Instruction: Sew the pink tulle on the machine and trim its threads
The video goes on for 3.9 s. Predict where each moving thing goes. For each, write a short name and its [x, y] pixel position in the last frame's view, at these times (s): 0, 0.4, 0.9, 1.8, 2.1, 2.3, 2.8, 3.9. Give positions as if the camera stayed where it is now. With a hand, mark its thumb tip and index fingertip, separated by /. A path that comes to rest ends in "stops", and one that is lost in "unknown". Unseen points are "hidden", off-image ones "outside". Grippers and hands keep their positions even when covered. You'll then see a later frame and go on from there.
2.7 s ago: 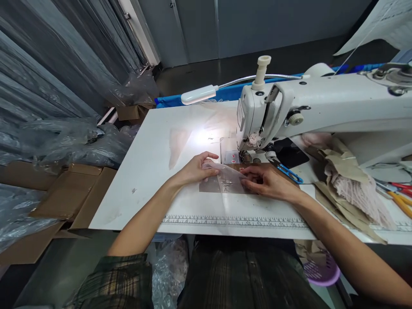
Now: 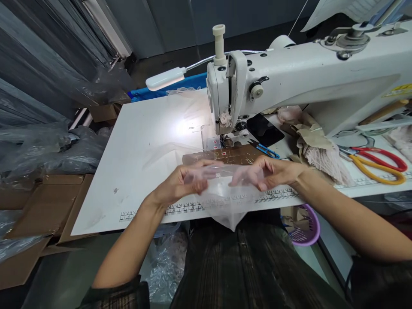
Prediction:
sheer pink tulle piece: [228, 194] [209, 169] [210, 165] [215, 171] [215, 170] [214, 167] [210, 160] [206, 157]
left hand: [212, 185]/[207, 194] [199, 154]/[190, 161] [210, 181]/[216, 171] [214, 159]/[216, 162] [216, 157]/[215, 162] [213, 159]/[216, 157] [217, 147]/[216, 140] [210, 138]/[212, 142]
right hand: [261, 193]/[262, 193] [222, 157]/[229, 166] [219, 158]/[222, 164] [239, 153]/[233, 151] [221, 165]/[223, 163] [223, 162]/[224, 165] [223, 162]/[222, 159] [228, 166]/[215, 158]

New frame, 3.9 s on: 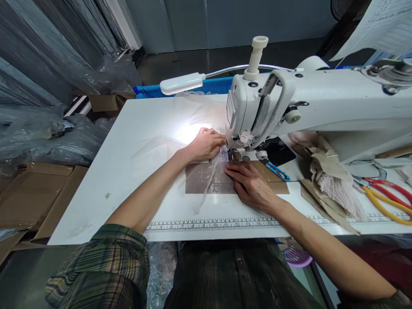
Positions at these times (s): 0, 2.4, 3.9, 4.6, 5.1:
sheer pink tulle piece: [212, 170] [216, 180] [220, 181] [224, 183] [222, 179]
left hand: [218, 148]/[218, 153] [221, 199]/[220, 196] [225, 197]/[223, 181] [223, 199]/[229, 196] [222, 197]/[225, 194]
right hand: [235, 182]/[222, 172] [290, 199]/[275, 189] [235, 176]/[222, 169] [240, 204]/[224, 200] [240, 181]/[224, 177]

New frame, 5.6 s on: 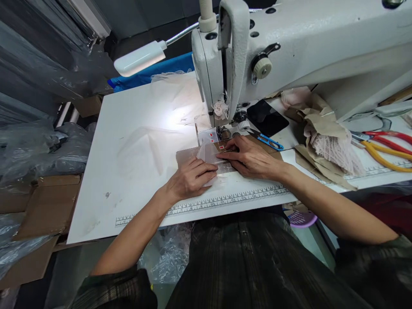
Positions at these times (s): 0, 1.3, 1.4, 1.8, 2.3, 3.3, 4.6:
sheer pink tulle piece: [211, 159] [211, 160] [211, 159] [211, 168] [210, 168] [210, 167] [210, 158]
left hand: [214, 180]/[217, 177] [216, 182]/[219, 178] [216, 184]/[219, 179] [213, 169]/[212, 156] [213, 169]/[213, 158] [216, 171]/[216, 153] [214, 154]/[217, 139]
right hand: [229, 161]/[217, 158] [234, 169]/[218, 168] [234, 168]/[218, 167] [234, 168]/[219, 169] [234, 168]/[219, 168] [233, 168]/[218, 168] [232, 157]/[219, 151]

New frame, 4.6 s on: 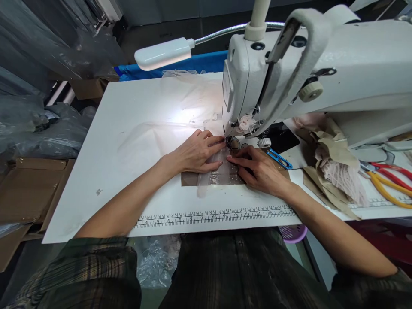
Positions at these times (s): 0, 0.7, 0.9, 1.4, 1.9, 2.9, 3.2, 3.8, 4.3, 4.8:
left hand: [221, 163]/[226, 147] [220, 162]/[225, 146] [220, 162]/[226, 146] [219, 162]/[226, 147] [220, 163]/[226, 148] [220, 163]/[225, 146] [219, 163]/[225, 147] [222, 163]/[225, 146] [224, 167]/[226, 159] [224, 164]/[226, 153]
right hand: [239, 169]/[227, 160] [240, 169]/[226, 161] [240, 169]/[226, 161] [239, 161]/[227, 152] [239, 160]/[227, 153] [239, 167]/[226, 162] stops

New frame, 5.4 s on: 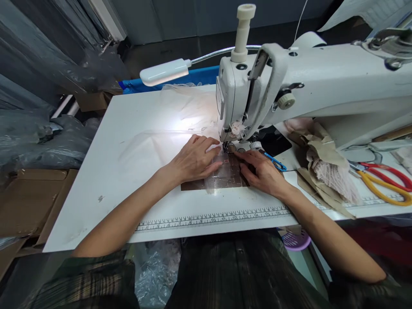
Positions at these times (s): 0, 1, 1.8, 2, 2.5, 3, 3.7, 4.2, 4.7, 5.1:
sheer pink tulle piece: [217, 166] [221, 162] [222, 159] [220, 159] [221, 159] [221, 159] [217, 153] [215, 151] [212, 144] [210, 139]
left hand: [220, 163]/[221, 154] [221, 175]/[221, 178] [226, 179]/[226, 178] [225, 179]/[226, 178] [225, 180]/[227, 178] [227, 188]/[228, 179] [225, 182]/[226, 172] [223, 180]/[226, 165] [222, 174]/[225, 158] [221, 171]/[225, 154]
right hand: [242, 166]/[232, 153] [238, 182]/[223, 178] [240, 179]/[227, 180] [242, 158]/[231, 157] [239, 166]/[225, 162] [239, 170]/[224, 168] [235, 168]/[224, 162] [235, 168]/[224, 160] [235, 167]/[224, 158] [239, 161]/[228, 155]

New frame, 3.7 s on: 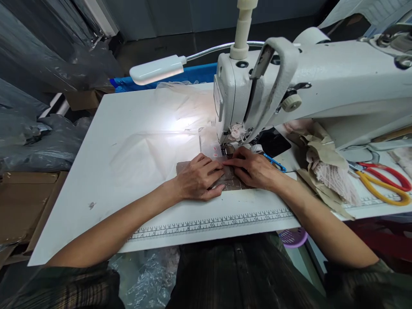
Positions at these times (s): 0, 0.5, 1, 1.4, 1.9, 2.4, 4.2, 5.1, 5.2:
sheer pink tulle piece: [138, 153] [138, 153] [138, 153] [138, 153] [138, 153] [138, 153] [184, 260] [207, 166] [208, 165]
sheer pink tulle piece: [215, 155] [213, 153] [210, 146] [208, 141] [207, 139] [204, 135] [194, 128] [196, 117] [199, 115]
left hand: [224, 186]/[225, 175] [222, 183]/[224, 167] [220, 176]/[223, 160] [220, 173]/[223, 155] [219, 170]/[222, 152] [209, 149]/[208, 142] [226, 264]/[229, 228] [202, 134]/[205, 134] [210, 132]/[211, 133]
right hand: [234, 170]/[223, 164] [234, 170]/[223, 162] [234, 169]/[222, 160] [238, 163]/[226, 156] [240, 154]/[242, 160] [240, 160]/[234, 154] unknown

